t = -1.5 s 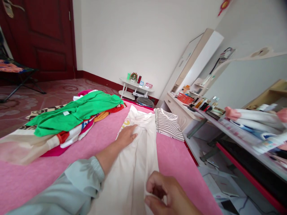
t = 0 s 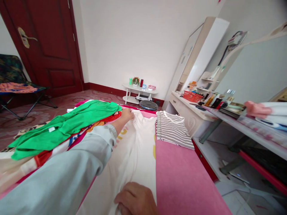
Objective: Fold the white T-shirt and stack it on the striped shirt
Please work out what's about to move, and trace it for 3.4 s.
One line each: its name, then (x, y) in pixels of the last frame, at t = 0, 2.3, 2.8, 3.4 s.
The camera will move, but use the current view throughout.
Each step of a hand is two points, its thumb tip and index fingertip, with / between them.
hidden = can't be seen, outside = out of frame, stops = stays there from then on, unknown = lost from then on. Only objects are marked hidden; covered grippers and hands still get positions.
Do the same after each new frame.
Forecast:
white T-shirt with yellow and pink lettering: (137, 150) (129, 168) (129, 168) (135, 149)
left hand: (132, 116)/(132, 114) outside outside (139, 155)/(141, 145)
right hand: (122, 203)/(116, 201) outside outside (154, 137)/(150, 136)

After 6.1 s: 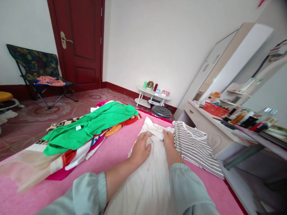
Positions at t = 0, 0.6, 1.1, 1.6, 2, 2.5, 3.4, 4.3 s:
white T-shirt with yellow and pink lettering: (153, 161) (154, 161) (155, 163) (153, 164) (154, 165) (154, 163) (150, 177) outside
left hand: (149, 145)/(152, 136) (153, 140)/(156, 140) (153, 141)/(156, 137) (145, 133)/(147, 131) (148, 133)/(147, 136) (143, 134)/(146, 134) (123, 169)/(134, 169) outside
right hand: (164, 131)/(163, 136) (165, 134)/(167, 131) (167, 126)/(167, 127) unknown

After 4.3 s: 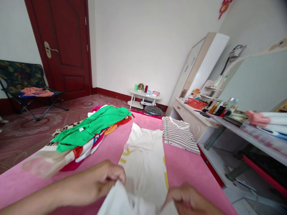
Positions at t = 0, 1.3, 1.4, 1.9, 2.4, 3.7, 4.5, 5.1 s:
white T-shirt with yellow and pink lettering: (144, 167) (145, 153) (145, 152) (145, 152) (144, 151) stops
left hand: (121, 183)/(123, 189) (136, 130)/(136, 131) (135, 130)/(136, 131) (135, 131)/(135, 132) (132, 126)/(132, 127) (129, 124)/(130, 124) (143, 132)/(144, 131) (130, 149)/(132, 143)
right hand: (172, 206)/(168, 213) (161, 141)/(161, 140) (161, 141)/(161, 141) (161, 142)/(161, 141) (161, 142)/(159, 141) (160, 142)/(157, 138) (153, 143)/(154, 136) (165, 154)/(162, 153)

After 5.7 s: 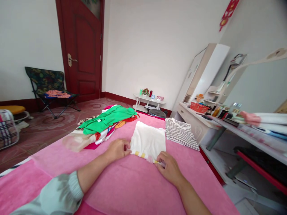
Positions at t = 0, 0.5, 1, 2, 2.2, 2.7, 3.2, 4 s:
left hand: (130, 151)/(129, 149) (126, 149)/(125, 150) (130, 146)/(127, 147) (132, 138)/(128, 143) (131, 138)/(129, 141) (139, 141)/(140, 141) (143, 138)/(140, 134) (153, 140)/(151, 133)
right hand: (159, 163)/(160, 164) (164, 165)/(161, 163) stops

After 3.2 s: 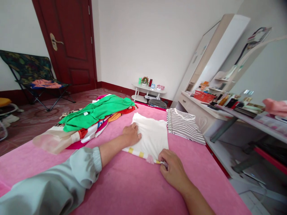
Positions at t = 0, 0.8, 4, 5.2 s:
white T-shirt with yellow and pink lettering: (150, 137) (150, 136) (142, 147) (152, 149)
left hand: (141, 133)/(138, 128) (152, 135)/(151, 127) (159, 184)/(155, 185) (150, 157)/(150, 157)

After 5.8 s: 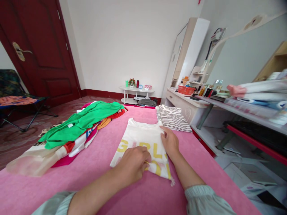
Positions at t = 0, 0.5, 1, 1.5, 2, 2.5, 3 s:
white T-shirt with yellow and pink lettering: (143, 145) (146, 146) (145, 147) (145, 147) (145, 147) (146, 148) (152, 136)
left hand: (146, 165)/(150, 165) (144, 149)/(146, 148) (141, 135)/(139, 128) (133, 152)/(133, 138) (128, 156)/(130, 143) (125, 161)/(118, 162) (157, 170)/(163, 165)
right hand: (163, 135)/(161, 128) (153, 138)/(154, 130) (155, 136)/(159, 129) (162, 155)/(162, 154) (169, 177)/(166, 180) (167, 162)/(166, 150) (152, 141)/(155, 135)

